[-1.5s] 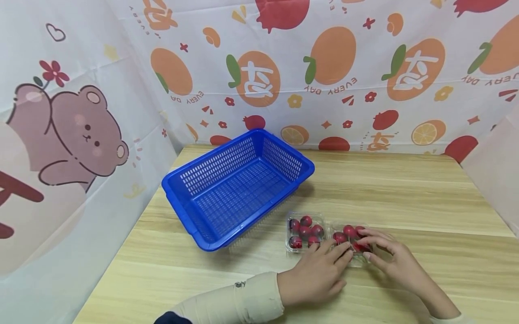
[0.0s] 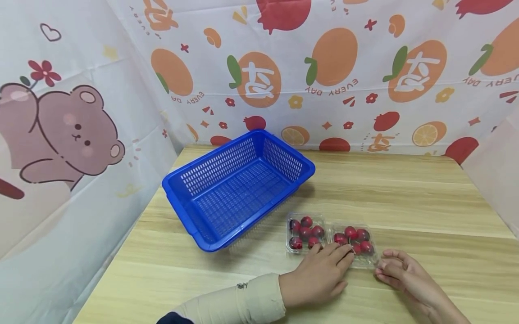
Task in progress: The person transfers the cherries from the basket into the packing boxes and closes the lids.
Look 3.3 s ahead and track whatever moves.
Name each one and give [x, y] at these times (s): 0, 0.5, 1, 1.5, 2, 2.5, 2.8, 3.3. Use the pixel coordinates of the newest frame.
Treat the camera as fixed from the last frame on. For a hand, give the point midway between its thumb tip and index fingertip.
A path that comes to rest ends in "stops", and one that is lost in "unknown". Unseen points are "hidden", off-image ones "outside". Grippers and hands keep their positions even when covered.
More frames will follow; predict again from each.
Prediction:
left hand: [338, 271] [332, 275] [330, 278] [328, 269] stops
right hand: [369, 262] [371, 256] [358, 251] [343, 261] [341, 263] stops

